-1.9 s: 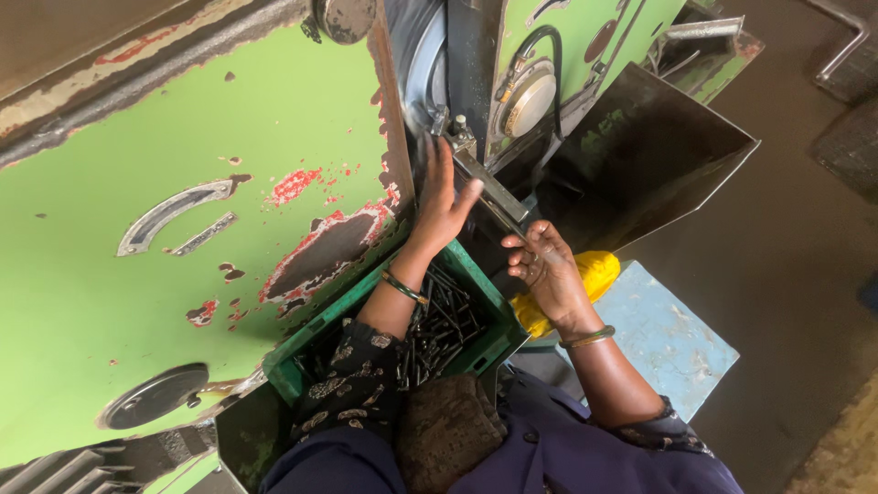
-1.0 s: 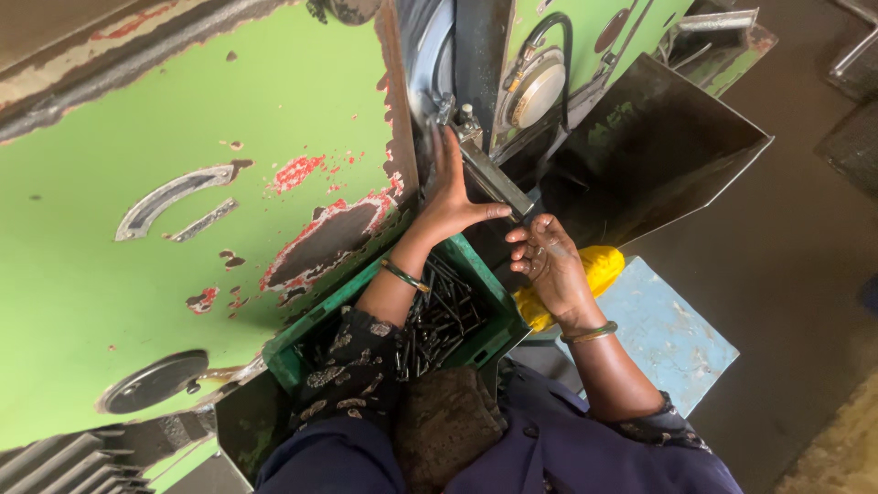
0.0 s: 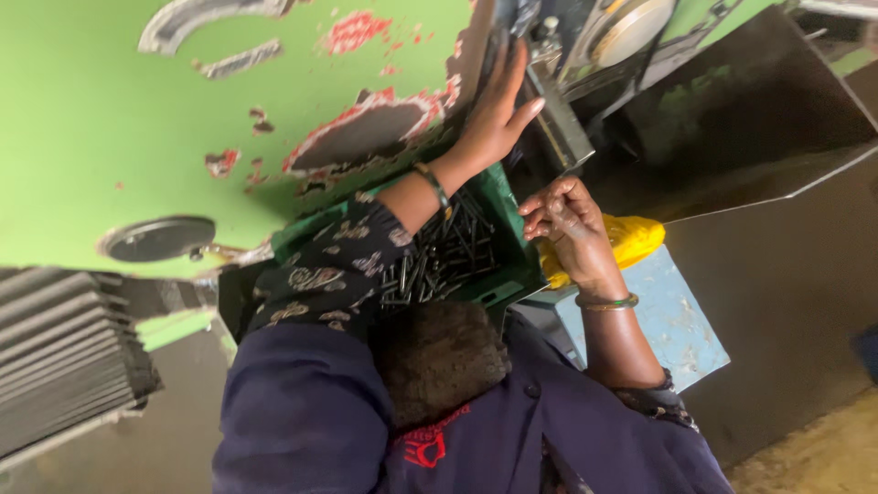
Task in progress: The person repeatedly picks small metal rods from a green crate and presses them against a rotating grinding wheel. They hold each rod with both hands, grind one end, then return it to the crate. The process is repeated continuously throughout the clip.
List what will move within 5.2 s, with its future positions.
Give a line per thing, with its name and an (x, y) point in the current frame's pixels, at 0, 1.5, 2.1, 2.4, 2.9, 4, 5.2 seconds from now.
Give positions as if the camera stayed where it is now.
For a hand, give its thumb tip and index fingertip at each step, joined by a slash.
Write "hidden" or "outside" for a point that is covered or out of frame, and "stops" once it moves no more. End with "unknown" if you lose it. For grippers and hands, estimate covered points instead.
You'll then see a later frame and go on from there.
bunch of small metal rods: hidden hidden hidden hidden (452, 211) (471, 228) (583, 198)
left hand: (541, 104)/(521, 42) (559, 113)/(526, 41) (561, 113)/(529, 40) (560, 114)/(527, 39) (560, 115)/(527, 36) (559, 115)/(526, 37) (548, 143)/(512, 39)
right hand: (555, 201)/(552, 197) (444, 223)/(430, 195) (443, 232)/(431, 211) (429, 211)/(428, 202) (447, 224)/(448, 206) (453, 236)/(446, 233) (584, 180)/(578, 182)

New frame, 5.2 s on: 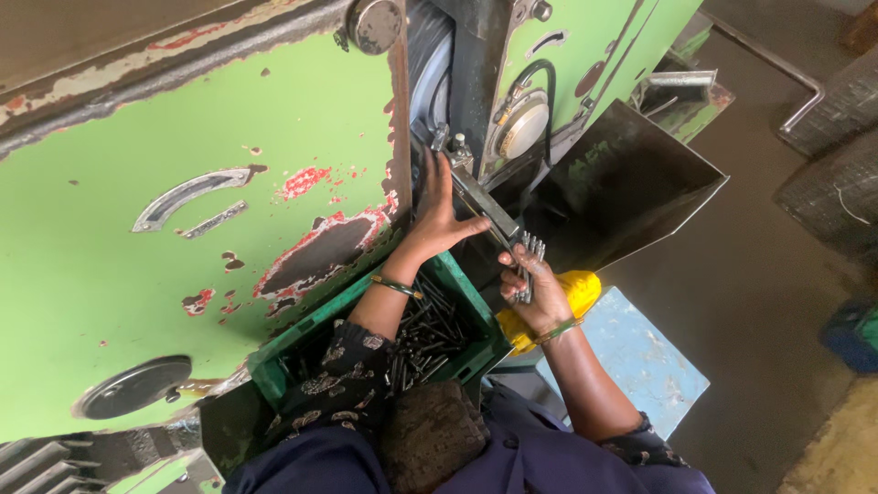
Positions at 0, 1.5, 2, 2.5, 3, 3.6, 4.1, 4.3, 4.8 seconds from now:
left hand: (486, 224)/(437, 150) (495, 237)/(436, 153) (476, 199)/(439, 154) (478, 205)/(438, 152) (474, 200)/(439, 152) (475, 202)/(439, 154) (492, 229)/(437, 154) (482, 210)/(439, 153) (472, 198)/(439, 153)
right hand: (524, 249)/(520, 251) (532, 246)/(517, 247) (537, 246)/(541, 226) (547, 241)/(531, 236) (542, 252)/(525, 244) (536, 243)/(525, 234) (549, 241)/(536, 228) (553, 240)/(534, 227) (539, 264)/(523, 228)

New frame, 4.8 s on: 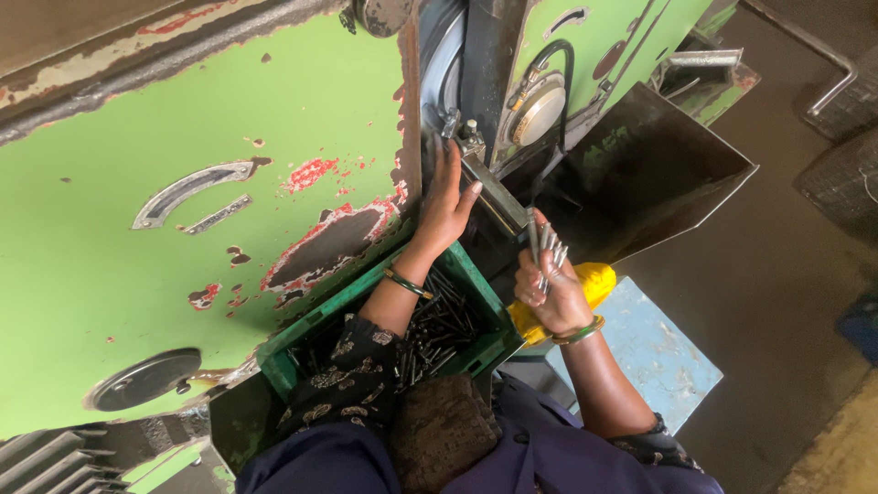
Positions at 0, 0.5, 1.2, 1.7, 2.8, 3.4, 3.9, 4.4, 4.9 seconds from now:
left hand: (483, 186)/(449, 139) (498, 206)/(449, 141) (504, 216)/(450, 139) (483, 190)/(450, 144) (506, 224)/(448, 142) (489, 194)/(451, 142) (504, 216)/(448, 138) (485, 189)/(450, 141) (506, 224)/(449, 139)
right hand: (553, 255)/(536, 218) (549, 234)/(535, 214) (560, 229)/(544, 230) (551, 231)/(540, 245) (563, 230)/(545, 221) (559, 230)/(541, 220) (548, 241)/(533, 212) (555, 231)/(536, 210) (548, 235)/(534, 213)

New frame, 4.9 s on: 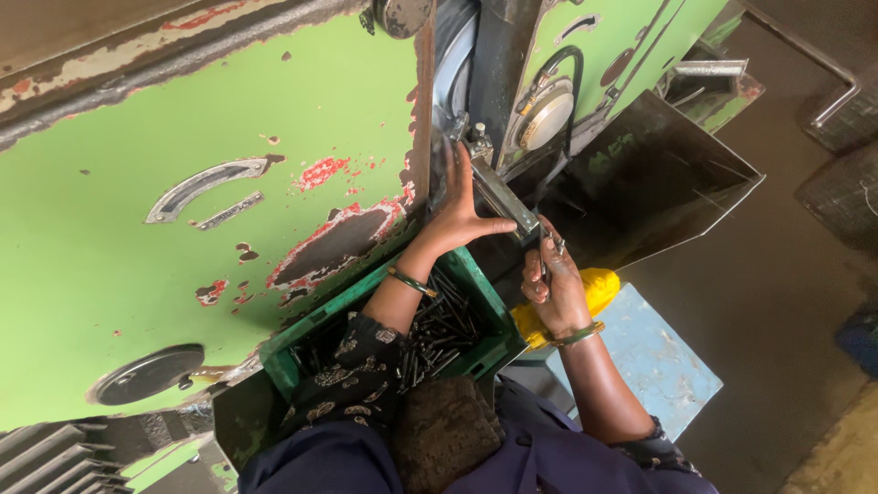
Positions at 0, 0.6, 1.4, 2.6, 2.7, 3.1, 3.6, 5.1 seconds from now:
bunch of small metal rods: (547, 250) (551, 255) (551, 253) (566, 256) (569, 248) (555, 246) (554, 252) (550, 256)
left hand: (511, 228)/(455, 142) (488, 194)/(457, 147) (489, 192)/(456, 144) (491, 188)/(462, 142) (491, 185)/(461, 140) (511, 218)/(460, 143) (505, 200)/(459, 140) (501, 203)/(458, 142)
right hand: (553, 240)/(539, 218) (560, 240)/(542, 231) (550, 242)/(546, 239) (578, 235)/(557, 242) (571, 234)/(558, 247) (552, 241)/(546, 246) (563, 242)/(557, 230) (562, 236)/(549, 219)

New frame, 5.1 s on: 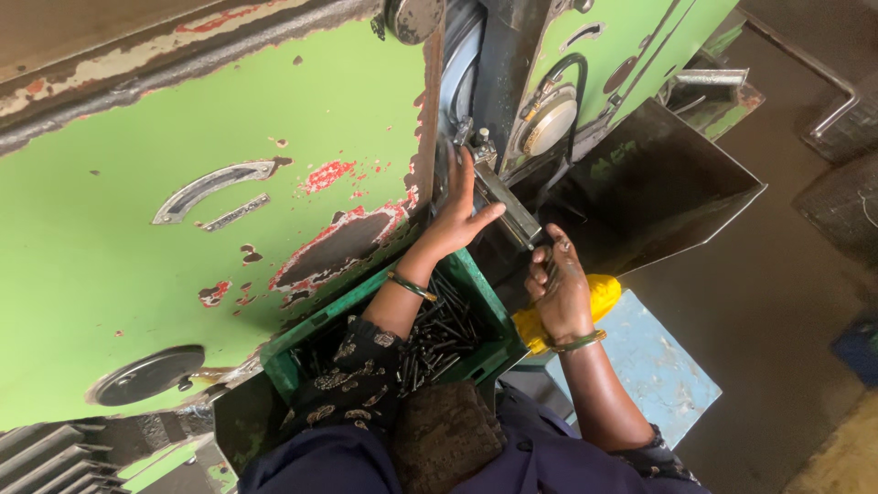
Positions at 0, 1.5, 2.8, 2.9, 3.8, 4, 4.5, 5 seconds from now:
bunch of small metal rods: (551, 262) (549, 260) (564, 249) (565, 248) hidden hidden hidden hidden
left hand: (503, 209)/(461, 147) (507, 213)/(460, 145) (500, 206)/(464, 151) (498, 203)/(463, 150) (510, 224)/(459, 145) (489, 194)/(462, 148) (513, 227)/(459, 147) (493, 199)/(460, 151)
right hand: (563, 242)/(551, 225) (551, 251)/(548, 254) (576, 246)/(566, 231) (578, 245)/(563, 229) (560, 246)/(541, 223) (560, 245)/(540, 223) (558, 247)/(539, 228) (558, 249)/(539, 230)

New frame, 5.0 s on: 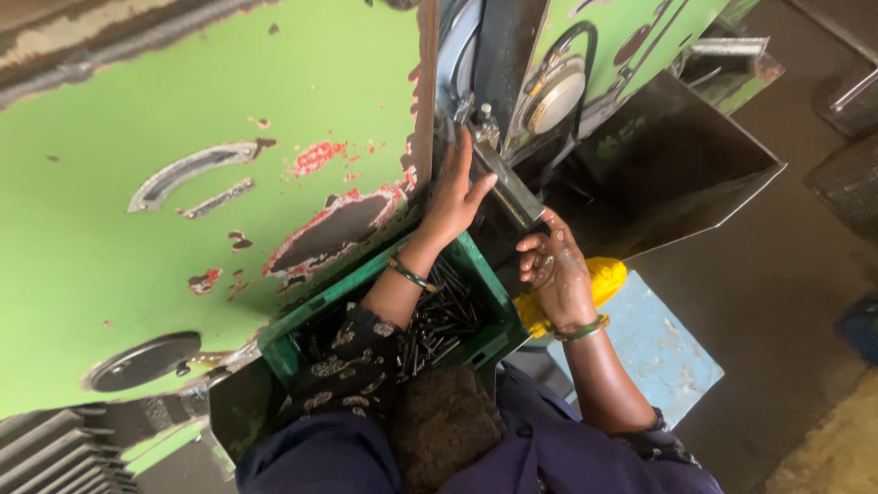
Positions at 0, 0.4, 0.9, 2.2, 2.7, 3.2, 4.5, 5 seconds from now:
left hand: (495, 178)/(462, 128) (490, 167)/(463, 123) (504, 171)/(472, 125) (515, 169)/(475, 120) (517, 168)/(472, 118) (521, 171)/(474, 118) stops
right hand: (562, 230)/(543, 211) (560, 232)/(544, 213) (462, 330)/(447, 296) (415, 350)/(398, 301) (427, 353)/(397, 320) (415, 316)/(399, 294) (443, 335)/(419, 307) (452, 344)/(431, 317)

